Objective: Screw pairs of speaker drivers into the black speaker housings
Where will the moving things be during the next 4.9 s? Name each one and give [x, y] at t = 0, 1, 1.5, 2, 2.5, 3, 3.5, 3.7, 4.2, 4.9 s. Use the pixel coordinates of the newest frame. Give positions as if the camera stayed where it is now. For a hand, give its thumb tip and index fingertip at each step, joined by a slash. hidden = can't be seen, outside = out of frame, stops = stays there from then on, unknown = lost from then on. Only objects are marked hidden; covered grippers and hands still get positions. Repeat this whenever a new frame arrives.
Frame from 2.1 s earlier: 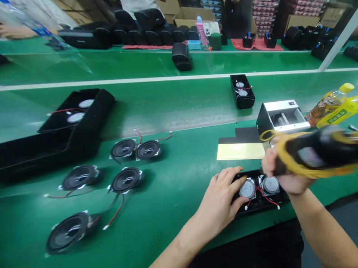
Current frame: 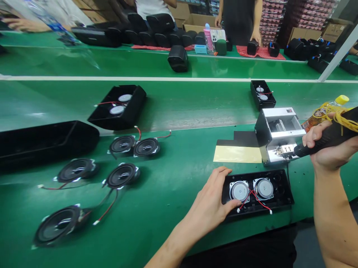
black electric screwdriver with yellow cord: [331, 134] hidden hidden [237, 167] [231, 170] [226, 176] [230, 176] [237, 169] [233, 167] [338, 132]
black speaker housing with two drivers: [258, 192] [259, 193] [256, 193] [254, 194] [253, 195] [253, 195] [253, 195] [255, 196] [260, 196] [240, 192]
left hand: [235, 198]/[233, 173] [238, 199]/[234, 173] [247, 205]/[234, 178] [247, 205]/[234, 183] [247, 204]/[234, 182] [247, 204]/[234, 184] [247, 203]/[234, 185] [245, 204]/[234, 187] [243, 207]/[233, 186] [219, 211]/[229, 181]

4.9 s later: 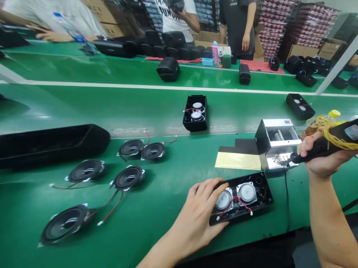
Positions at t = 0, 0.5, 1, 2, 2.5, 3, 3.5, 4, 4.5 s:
black electric screwdriver with yellow cord: [327, 144] [325, 154] [312, 167] [286, 194] [288, 202] [316, 165] [325, 161] [332, 158] [334, 157]
left hand: [219, 217]/[229, 187] [253, 221]/[255, 213] [248, 215]/[255, 198] [248, 219]/[255, 197] [250, 219]/[255, 197] [239, 222]/[247, 196] [237, 219]/[246, 197] [232, 218]/[245, 196] [229, 216]/[244, 196]

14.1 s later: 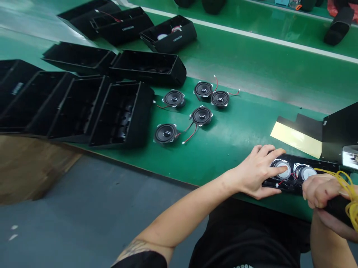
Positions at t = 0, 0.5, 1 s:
black electric screwdriver with yellow cord: [340, 208] outside outside
left hand: [281, 192]/[285, 171] [272, 190]/[282, 168] [266, 179]/[277, 167]

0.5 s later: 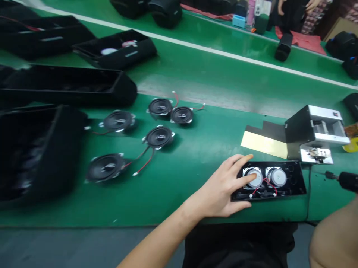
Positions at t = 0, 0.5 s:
black electric screwdriver with yellow cord: [346, 180] outside
left hand: [250, 204]/[256, 179] [243, 194]/[251, 178]

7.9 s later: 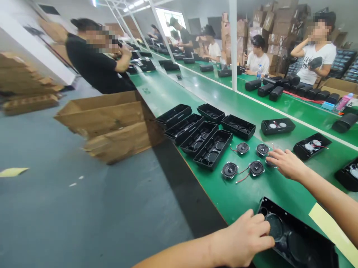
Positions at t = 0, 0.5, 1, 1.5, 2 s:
round speaker driver with red wire: [272, 160] [274, 162] [323, 172] outside [317, 244]
round speaker driver with red wire: [256, 168] [256, 168] [258, 166] [271, 185] [291, 217]
left hand: [257, 252]/[265, 245] [268, 213]/[270, 197] [266, 172]/[263, 164] [270, 194]/[274, 177] [292, 229]/[292, 211]
right hand: [277, 166]/[268, 159] [269, 169]/[268, 164] [316, 175]/[316, 164] outside/[350, 233] [318, 245]/[316, 236]

